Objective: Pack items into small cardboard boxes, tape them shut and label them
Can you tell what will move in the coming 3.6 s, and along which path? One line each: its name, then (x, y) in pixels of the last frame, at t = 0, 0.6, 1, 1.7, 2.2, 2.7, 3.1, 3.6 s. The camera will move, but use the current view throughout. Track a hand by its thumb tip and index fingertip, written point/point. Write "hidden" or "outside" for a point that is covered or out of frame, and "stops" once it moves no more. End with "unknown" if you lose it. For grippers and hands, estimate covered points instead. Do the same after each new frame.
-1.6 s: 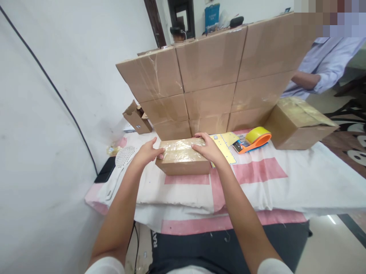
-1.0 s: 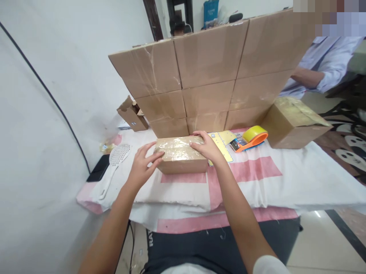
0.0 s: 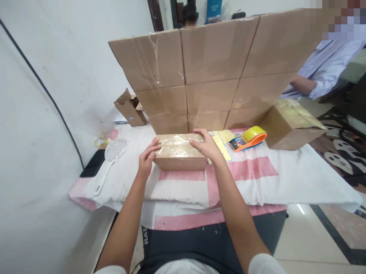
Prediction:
small blue and white sticker: hidden hidden (214, 134) (214, 144) (206, 153) (205, 152) (205, 152) (199, 151)
left hand: (155, 151)/(162, 147) (149, 156)/(157, 145) stops
right hand: (190, 141)/(192, 132) (211, 131)/(210, 129) (215, 134)/(212, 134) (217, 145)/(217, 146) (210, 157)/(207, 154) (208, 157)/(204, 154) (208, 158)/(203, 154) (211, 160)/(207, 148)

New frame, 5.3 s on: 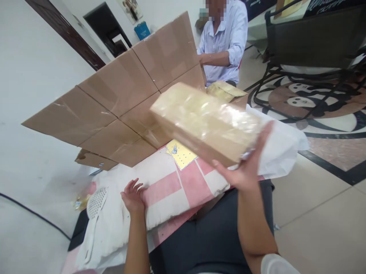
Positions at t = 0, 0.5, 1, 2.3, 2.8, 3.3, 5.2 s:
taped cardboard box: (206, 124) hidden hidden (227, 98) (225, 99) (226, 98) (220, 96)
left hand: (121, 191)/(133, 182) (126, 187)/(137, 180) (137, 183)/(145, 179) (103, 155)/(81, 159) (72, 140)/(81, 138) unknown

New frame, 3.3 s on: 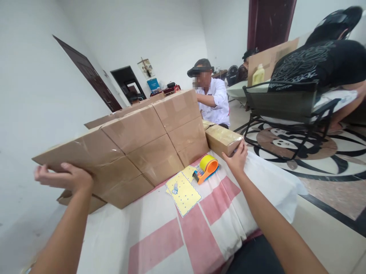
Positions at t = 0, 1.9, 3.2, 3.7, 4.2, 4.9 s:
cardboard box with notched flaps: (77, 201) (81, 195) hidden hidden (118, 234) (122, 225)
white and brown snack packet: hidden hidden (70, 207) (70, 199) (56, 246) outside
right hand: (223, 152)/(242, 140) (230, 155)/(234, 152) unknown

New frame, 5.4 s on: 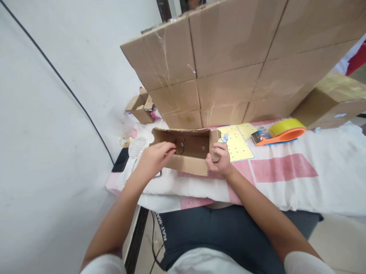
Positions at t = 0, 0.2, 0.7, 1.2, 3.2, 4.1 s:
cardboard box with notched flaps: (184, 151) (182, 153) (183, 153) (182, 153) (181, 148) (173, 156)
white and brown snack packet: (150, 170) (150, 170) (150, 170) (150, 170) (149, 162) (134, 173)
left hand: (170, 150)/(173, 150) (182, 149)/(182, 147) (181, 147)/(179, 146) (182, 147)/(180, 144) (156, 165)/(143, 158) (137, 183)/(132, 171)
right hand: (208, 154)/(210, 152) (206, 156)/(205, 154) (205, 155)/(206, 152) (206, 154)/(206, 150) (208, 149)/(213, 139) (202, 156)/(203, 148)

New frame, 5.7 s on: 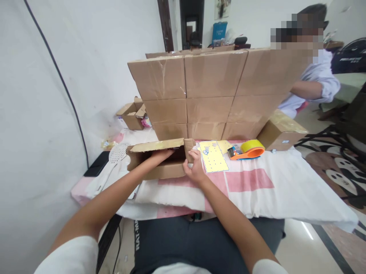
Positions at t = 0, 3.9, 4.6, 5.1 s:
cardboard box with notched flaps: (162, 158) (172, 151) (168, 150) (169, 152)
right hand: (187, 160)/(188, 152) (193, 157)/(196, 148) (188, 159)/(192, 150) (192, 157)/(195, 148)

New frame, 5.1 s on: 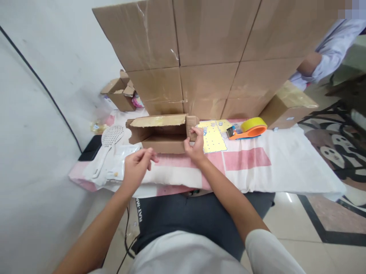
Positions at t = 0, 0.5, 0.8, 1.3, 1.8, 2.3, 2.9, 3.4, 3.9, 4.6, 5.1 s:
cardboard box with notched flaps: (163, 134) (164, 133) (164, 135) (163, 134) (166, 134) (168, 147) (170, 147) (168, 146) (170, 142) (172, 139) (167, 144)
white and brown snack packet: (120, 164) (120, 155) (102, 148) (172, 133) (158, 132) (157, 150) (163, 151) (164, 149) (165, 145) (164, 141) hidden
left hand: (153, 149)/(156, 154) (127, 159)/(121, 151) (99, 159)/(100, 143) (165, 135)/(171, 129) (149, 145)/(138, 128) (149, 153)/(151, 146) (153, 143)/(148, 134) (152, 140)/(145, 129) (157, 117)/(152, 124) (161, 139)/(160, 126) (155, 142)/(157, 137)
right hand: (188, 139)/(191, 129) (192, 137)/(196, 127) (192, 137)/(197, 127) (191, 137)/(194, 128) (195, 137)/(203, 121) (197, 141)/(207, 123) (195, 143)/(191, 129) (193, 143)/(187, 129) (193, 143)/(188, 133) (186, 136)/(187, 128) (188, 128)/(187, 122)

